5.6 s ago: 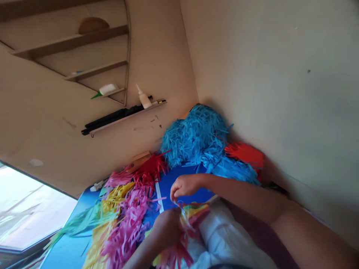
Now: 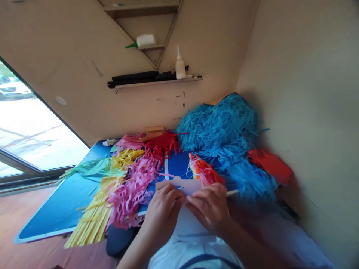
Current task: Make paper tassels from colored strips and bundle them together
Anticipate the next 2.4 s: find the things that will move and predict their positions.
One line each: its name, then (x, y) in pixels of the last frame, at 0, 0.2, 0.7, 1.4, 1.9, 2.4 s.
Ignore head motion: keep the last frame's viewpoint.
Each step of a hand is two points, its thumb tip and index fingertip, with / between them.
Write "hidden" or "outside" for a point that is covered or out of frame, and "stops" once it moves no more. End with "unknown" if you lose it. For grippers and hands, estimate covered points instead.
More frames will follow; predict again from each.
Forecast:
white cardboard envelope: (187, 205) (187, 207) (165, 229) (131, 263) outside outside
right hand: (190, 203)/(188, 200) (193, 200)/(186, 200) (216, 199)/(220, 177) outside outside/(132, 261) (141, 268)/(142, 258)

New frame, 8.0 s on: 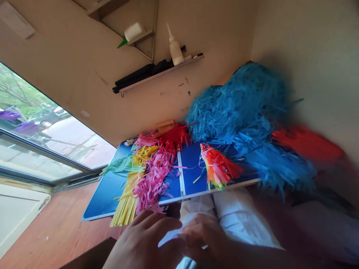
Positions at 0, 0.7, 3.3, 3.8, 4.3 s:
white cardboard envelope: (175, 241) (189, 258) hidden (170, 214) (186, 187)
left hand: (180, 253)/(183, 244) (190, 234)/(184, 245) unknown
right hand: (186, 252)/(184, 247) (189, 244)/(188, 238) unknown

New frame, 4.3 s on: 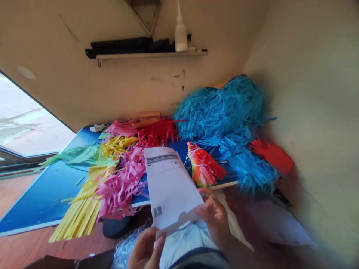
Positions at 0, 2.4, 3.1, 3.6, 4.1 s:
white cardboard envelope: (172, 188) (183, 208) (201, 211) stops

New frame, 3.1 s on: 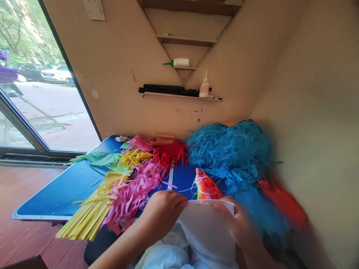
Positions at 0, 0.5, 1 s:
left hand: (188, 201)/(191, 209) (189, 201)/(191, 200) (183, 201)/(190, 206)
right hand: (215, 204)/(212, 207) (223, 200)/(218, 200) (220, 205)/(217, 211)

